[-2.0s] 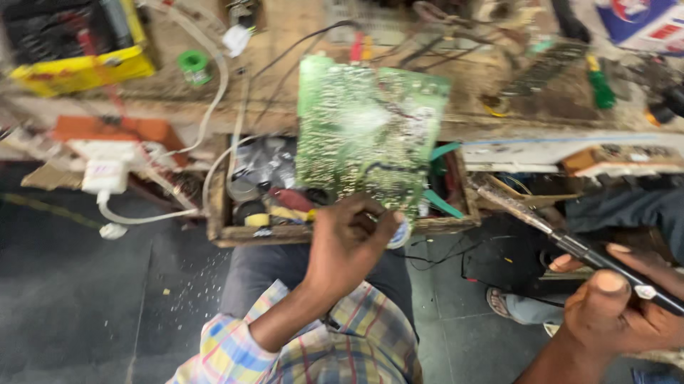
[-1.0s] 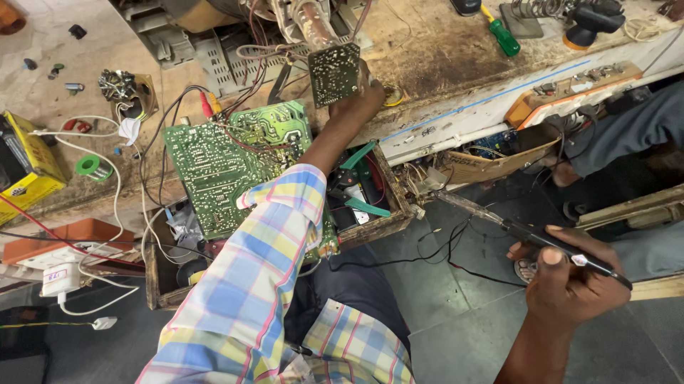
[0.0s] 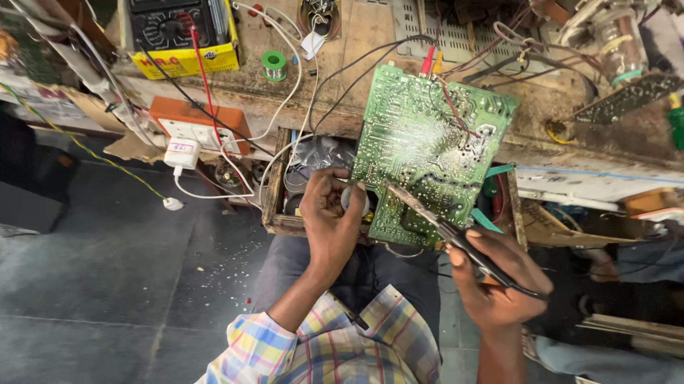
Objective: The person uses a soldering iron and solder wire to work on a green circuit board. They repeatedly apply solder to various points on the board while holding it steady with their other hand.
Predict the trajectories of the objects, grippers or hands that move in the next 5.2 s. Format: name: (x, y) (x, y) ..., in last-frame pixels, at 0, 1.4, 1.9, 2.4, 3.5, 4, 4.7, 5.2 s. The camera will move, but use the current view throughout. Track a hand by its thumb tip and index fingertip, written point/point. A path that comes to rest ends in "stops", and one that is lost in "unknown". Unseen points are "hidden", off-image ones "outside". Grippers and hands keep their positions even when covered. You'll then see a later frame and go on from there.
black-handled soldering iron: (460, 241) (433, 222) (438, 211) (434, 194) (450, 181) (437, 191) (436, 192) (447, 192)
left hand: (357, 185)/(347, 176) (354, 182)/(349, 189) (359, 189)/(352, 188) (361, 191)/(351, 187) (358, 188)/(352, 186) (358, 186)/(352, 186) (361, 186)/(354, 183) (363, 187)/(358, 185)
right hand: (458, 248)/(475, 230) (430, 228)/(442, 211) (436, 217)/(442, 196) (429, 203)/(434, 178) (454, 193)/(461, 168) (434, 202)/(442, 177) (432, 202)/(438, 178) (443, 203)/(450, 178)

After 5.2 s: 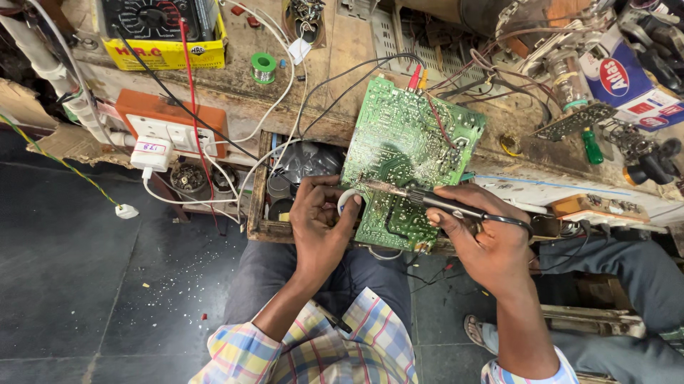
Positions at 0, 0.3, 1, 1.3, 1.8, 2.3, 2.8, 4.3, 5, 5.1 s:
black-handled soldering iron: (438, 203) (445, 213) (473, 237) (481, 243) (459, 221) (441, 218) (437, 213) (437, 196) (444, 184) (445, 183)
white and blue solder wire spool: (351, 203) (347, 207) (170, 286) (256, 269) (354, 200) stops
left hand: (354, 196)/(348, 194) (354, 202)/(347, 195) (180, 306)/(178, 301) (263, 270)/(262, 261) (360, 193)/(348, 190) (354, 194)/(344, 204) (353, 194)/(344, 201) (352, 193)/(345, 198) stops
right hand: (433, 213)/(441, 190) (441, 223)/(448, 199) (474, 251)/(485, 227) (480, 244)/(488, 230) (457, 229)/(471, 211) (438, 226)/(451, 209) (437, 222)/(449, 205) (433, 204)/(441, 182) (448, 189)/(454, 171) (448, 188)/(454, 173)

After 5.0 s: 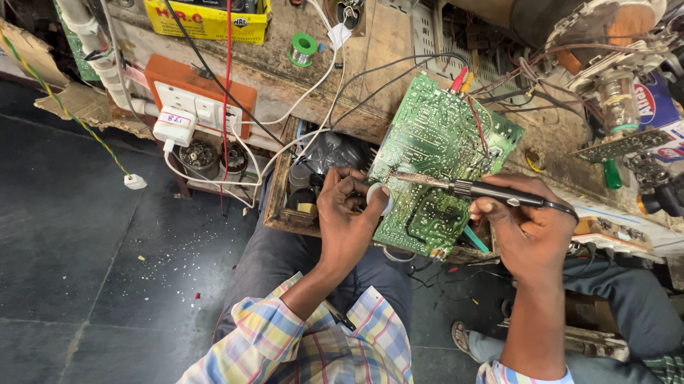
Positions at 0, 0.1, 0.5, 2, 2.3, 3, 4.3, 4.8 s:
black-handled soldering iron: (481, 191) (481, 190) (471, 206) (481, 205) (482, 202) (483, 196) hidden hidden
white and blue solder wire spool: (379, 198) (380, 199) (378, 198) (382, 197) (382, 197) (383, 197) (394, 186) (242, 250)
left hand: (384, 189)/(373, 188) (385, 189)/(374, 190) (383, 189)/(371, 186) (387, 188)/(371, 177) (387, 188)/(371, 178) (388, 188)/(372, 177) (398, 190)/(377, 174) (237, 267)/(235, 255)
right hand: (485, 197)/(492, 180) (485, 196)/(492, 181) (470, 211)/(476, 190) (475, 213)/(485, 190) (472, 207)/(484, 185) (468, 202)/(480, 181) (443, 194)/(445, 172) unknown

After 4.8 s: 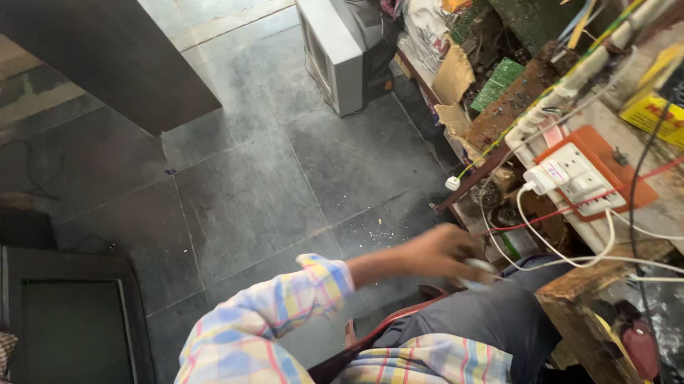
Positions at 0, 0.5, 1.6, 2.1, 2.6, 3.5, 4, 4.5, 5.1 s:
white and blue solder wire spool: (479, 274) (464, 281) outside outside outside outside outside outside outside
left hand: (467, 280)/(466, 272) (462, 285)/(466, 280) outside outside outside stops

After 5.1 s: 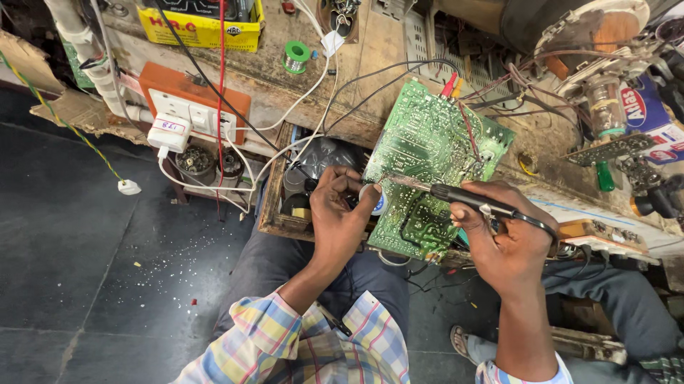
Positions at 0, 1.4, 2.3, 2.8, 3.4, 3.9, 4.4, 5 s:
black-handled soldering iron: (465, 197) (499, 202) (524, 256) (473, 268) (478, 274) (541, 232) (548, 231) (566, 231)
white and blue solder wire spool: (373, 199) (368, 146) (339, 138) (363, 158) (413, 116) (374, 194) (367, 216) (437, 220)
large green circuit board: (433, 166) (433, 166) (433, 166) (419, 167) (442, 184) (463, 198) (476, 204) (516, 214)
left hand: (375, 187)/(368, 196) (373, 141)/(362, 133) (349, 134)/(340, 124) (374, 156)/(370, 146) (423, 113)/(418, 107) (384, 188)/(379, 178) (377, 212)/(371, 191) (450, 220)/(444, 214)
right hand: (457, 204)/(469, 185) (494, 207)/(512, 189) (498, 274)/(514, 262) (423, 279)/(454, 271) (438, 279)/(476, 279) (496, 237)/(536, 237) (507, 217)/(548, 220) (527, 225)/(559, 229)

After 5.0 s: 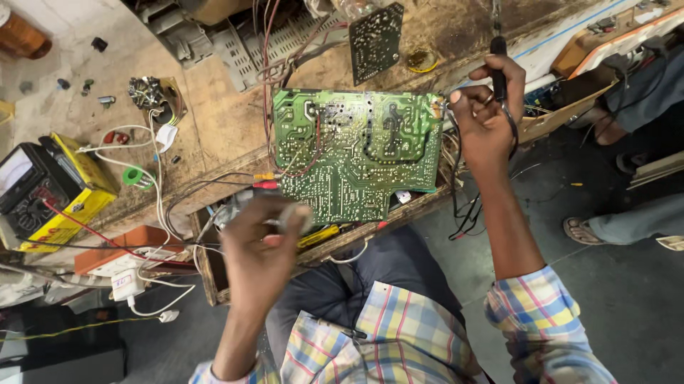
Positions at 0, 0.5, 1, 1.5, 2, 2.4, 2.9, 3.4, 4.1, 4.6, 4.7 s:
black-handled soldering iron: (498, 62) (545, 67) (518, 76) (478, 80) (471, 81) (524, 91) (524, 194) (434, 268) (432, 267) (422, 263) (420, 260)
white and blue solder wire spool: (296, 219) hidden hidden hidden hidden hidden (369, 215) (353, 226) stops
large green circuit board: (355, 149) (381, 146) stops
left hand: (309, 207)/(303, 205) (427, 51)/(420, 41) (396, 32)/(388, 26) (397, 44)/(391, 38) (398, 48)/(390, 37) (422, 55)/(423, 36) (380, 201)/(373, 202) (356, 212)/(348, 221) (351, 210)/(344, 214) (355, 213)/(346, 220) (355, 214)/(346, 219)
right hand: (457, 94)/(487, 70) (516, 97)/(532, 78) (514, 92)/(516, 66) (480, 89)/(478, 66) (475, 92)/(472, 70) (538, 108)/(533, 89) (548, 212)/(549, 191) (437, 277)/(443, 256) (432, 269)/(438, 250) (421, 271)/(429, 254) (420, 271)/(428, 254)

